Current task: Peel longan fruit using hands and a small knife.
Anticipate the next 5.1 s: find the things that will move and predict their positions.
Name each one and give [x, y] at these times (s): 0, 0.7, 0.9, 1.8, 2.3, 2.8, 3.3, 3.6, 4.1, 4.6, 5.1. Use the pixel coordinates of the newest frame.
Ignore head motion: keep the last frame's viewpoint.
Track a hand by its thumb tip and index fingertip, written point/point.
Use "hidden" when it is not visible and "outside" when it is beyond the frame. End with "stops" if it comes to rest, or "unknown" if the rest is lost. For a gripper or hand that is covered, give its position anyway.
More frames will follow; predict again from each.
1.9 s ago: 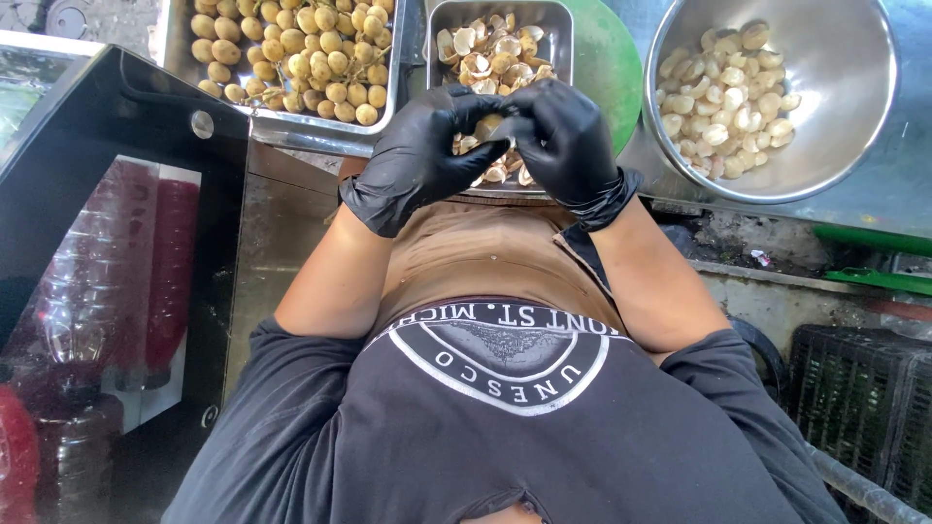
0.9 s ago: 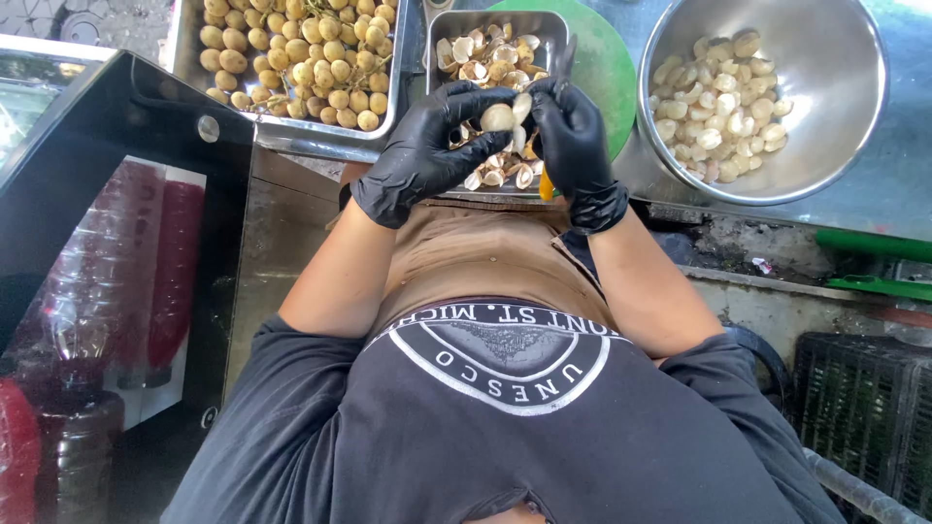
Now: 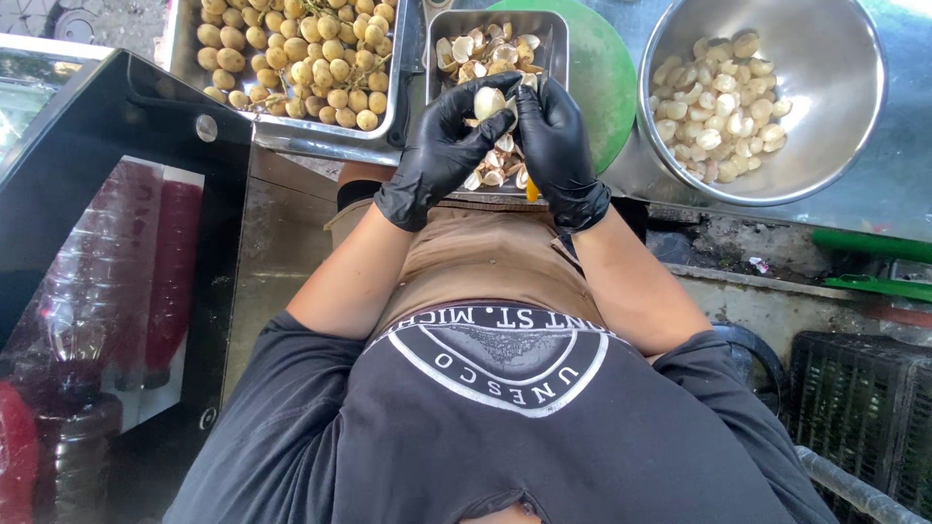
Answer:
small yellow-handled knife: [530, 137] [559, 127] [577, 150] [673, 180] [747, 171] [742, 200] [641, 199] [608, 198] [571, 193] [602, 208] [548, 164]
longan fruit: [489, 102] [493, 82] [535, 82] [652, 110] [716, 71] hidden hidden hidden hidden hidden hidden
left hand: [497, 108]/[506, 76] [488, 104]/[502, 42] [531, 103]/[537, 40] [660, 123]/[677, 88] [724, 91]/[756, 43] outside outside outside outside outside [498, 113]/[510, 50]
right hand: [521, 89]/[508, 83] [547, 108]/[540, 68] [572, 140]/[562, 72] [655, 137]/[668, 101] [763, 112]/[771, 78] [752, 160]/[749, 121] [649, 187]/[635, 141] [612, 183]/[593, 143] [566, 171]/[546, 143] [600, 185]/[578, 177] [532, 141]/[518, 115]

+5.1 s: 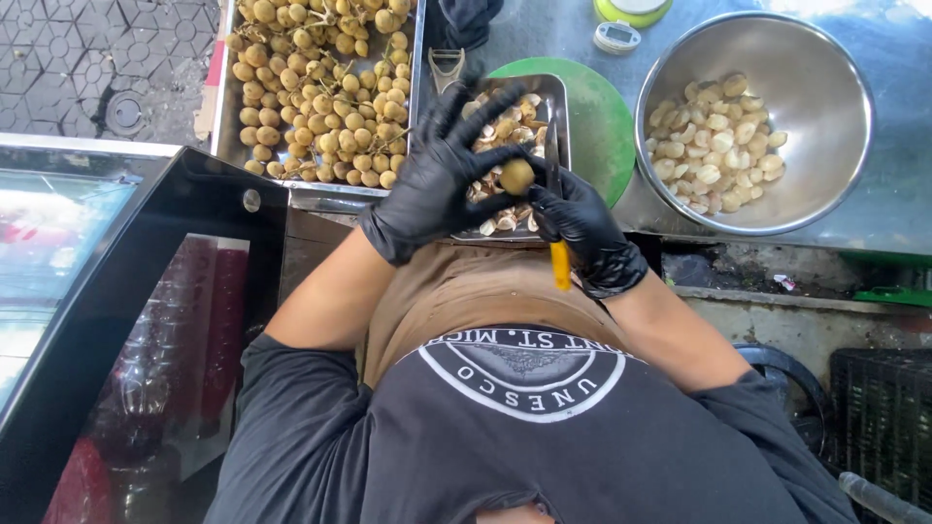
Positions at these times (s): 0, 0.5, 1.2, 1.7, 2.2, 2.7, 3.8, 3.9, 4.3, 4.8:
small yellow-handled knife: [556, 211] [576, 210] [590, 218] [560, 233] [546, 237] [534, 218] [545, 205] [539, 197] [539, 211] [533, 225]
longan fruit: [517, 176] [551, 178] [568, 180] [519, 196] [494, 169] [501, 178] [479, 161] [475, 162] [468, 171] [470, 178]
left hand: [504, 175]/[509, 121] [495, 250]/[488, 144] [492, 234]/[456, 121] [511, 217]/[501, 166] [492, 181]/[492, 142] [494, 194]/[494, 161] [483, 183]/[478, 140] [482, 183]/[476, 141] [475, 192]/[470, 146] [470, 194]/[481, 154]
right hand: [539, 192]/[524, 169] [561, 183]/[548, 175] [576, 190]/[567, 168] [519, 217]/[527, 175] [563, 211]/[530, 204] [529, 221]/[521, 166] [539, 194]/[527, 161] [540, 195]/[526, 163] [533, 203]/[511, 162] [511, 201]/[489, 176]

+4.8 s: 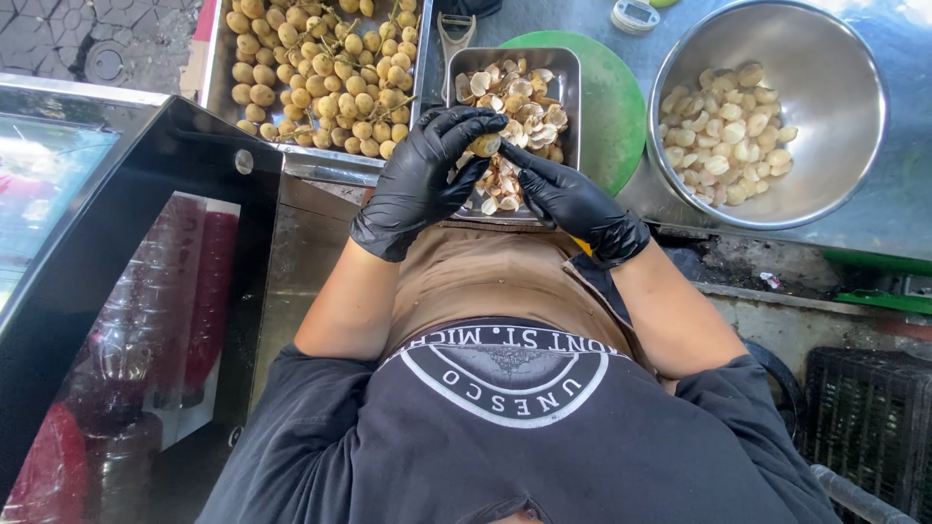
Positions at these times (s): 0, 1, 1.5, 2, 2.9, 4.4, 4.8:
longan fruit: [485, 143] [505, 140] [505, 144] [492, 138] [496, 141] [494, 148] [483, 131]
left hand: [482, 160]/[500, 117] [513, 161]/[513, 110] [515, 163]/[514, 118] [493, 158]/[493, 112] [498, 159]/[499, 119] [493, 162]/[498, 126] [469, 135]/[490, 105]
right hand: [522, 173]/[501, 145] [536, 181]/[536, 126] [533, 178]/[526, 132] [536, 160]/[524, 125] [528, 179]/[518, 130] [533, 168]/[522, 131] [538, 159]/[525, 125]

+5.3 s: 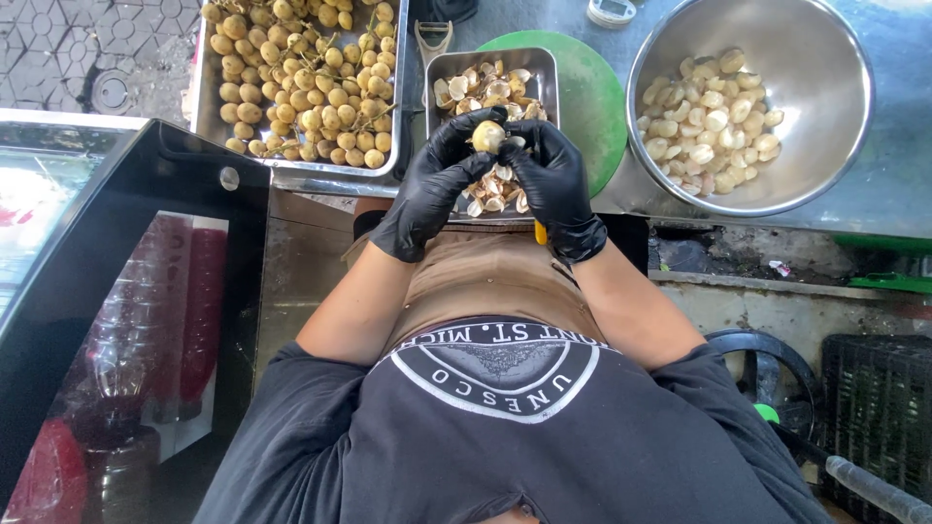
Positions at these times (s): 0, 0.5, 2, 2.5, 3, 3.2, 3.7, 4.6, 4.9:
small yellow-handled knife: [534, 186] [534, 184] [527, 205] [527, 202] [526, 202] [527, 202] [534, 198] [540, 214] [540, 195]
longan fruit: [488, 137] [449, 118] [464, 133] [463, 131] [463, 135] [462, 138] [450, 155] [438, 120] [476, 119]
left hand: [485, 159]/[490, 115] [437, 133]/[452, 94] [457, 146]/[464, 110] [447, 140]/[470, 121] [460, 144]/[469, 114] [456, 148]/[467, 122] [433, 158]/[460, 134] [424, 125]/[439, 96] [465, 128]/[479, 97]
right hand: [509, 145]/[507, 124] [514, 152]/[512, 144] [513, 162]/[503, 129] [515, 152]/[509, 125] [516, 149]/[511, 124] [517, 149]/[512, 122] [530, 145]/[525, 117] [517, 185]/[509, 181] [535, 168]/[519, 139]

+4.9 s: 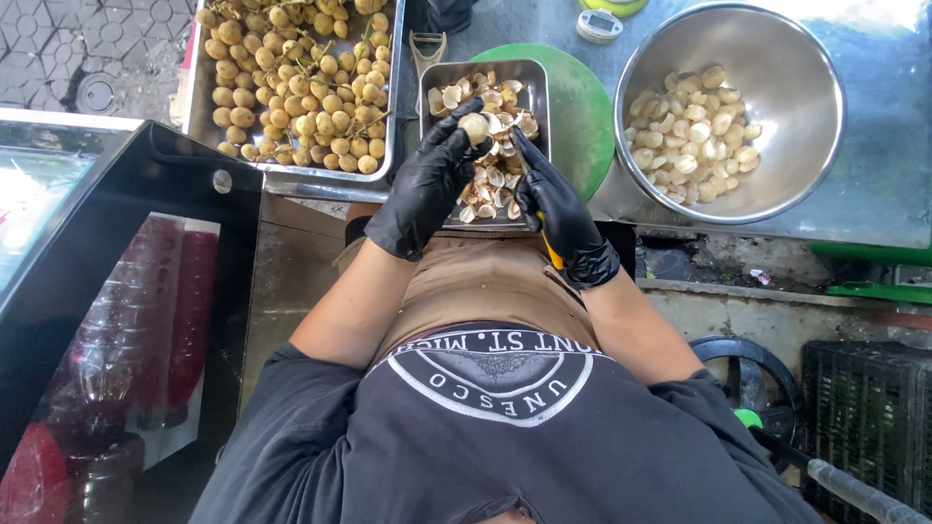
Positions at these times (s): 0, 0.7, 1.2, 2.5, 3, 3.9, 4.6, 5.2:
small yellow-handled knife: [534, 202] [544, 198] [641, 180] [564, 174] [550, 188] [527, 202] [508, 188] [518, 193]
longan fruit: [472, 128] [523, 143] [605, 118] hidden hidden hidden hidden hidden
longan fruit: hidden hidden hidden hidden hidden [354, 83] [469, 135] [480, 139]
left hand: [461, 136]/[474, 106] [512, 148]/[527, 122] [612, 116]/[634, 78] [271, 73]/[271, 65] [289, 81]/[287, 76] [356, 98]/[356, 60] [463, 149]/[467, 109] [464, 144]/[477, 115]
right hand: [529, 175]/[513, 148] [528, 172]/[531, 132] [654, 138]/[676, 100] [562, 149]/[542, 114] [545, 161]/[525, 132] [514, 171]/[493, 131] [495, 172]/[485, 124] [510, 153]/[498, 129]

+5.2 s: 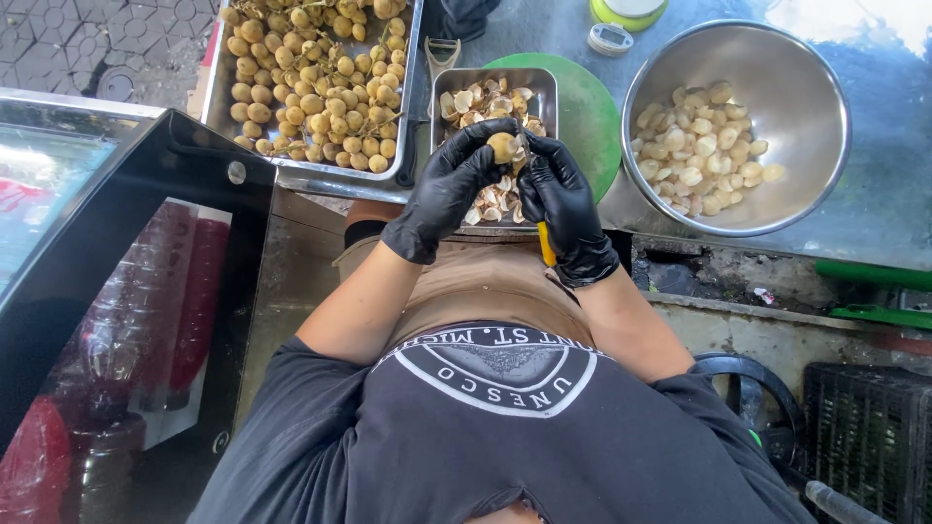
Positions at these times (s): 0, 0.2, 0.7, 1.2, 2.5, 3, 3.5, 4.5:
small yellow-handled knife: [536, 202] [539, 200] [540, 206] [531, 232] [529, 207] stops
longan fruit: [502, 147] [485, 154] [465, 137] [471, 159] [478, 158] [481, 160] stops
left hand: [487, 151]/[500, 124] [469, 154]/[487, 132] [467, 156]/[459, 108] [475, 175]/[479, 141] [490, 174]/[477, 138] [494, 177]/[480, 144] [494, 179]/[476, 152] [495, 178]/[469, 155]
right hand: [530, 162]/[520, 139] [536, 158]/[525, 135] [533, 169]/[513, 148] [505, 191]/[488, 159] [524, 198]/[504, 141] [520, 185]/[510, 140] [504, 197]/[495, 148] [505, 190]/[500, 143]

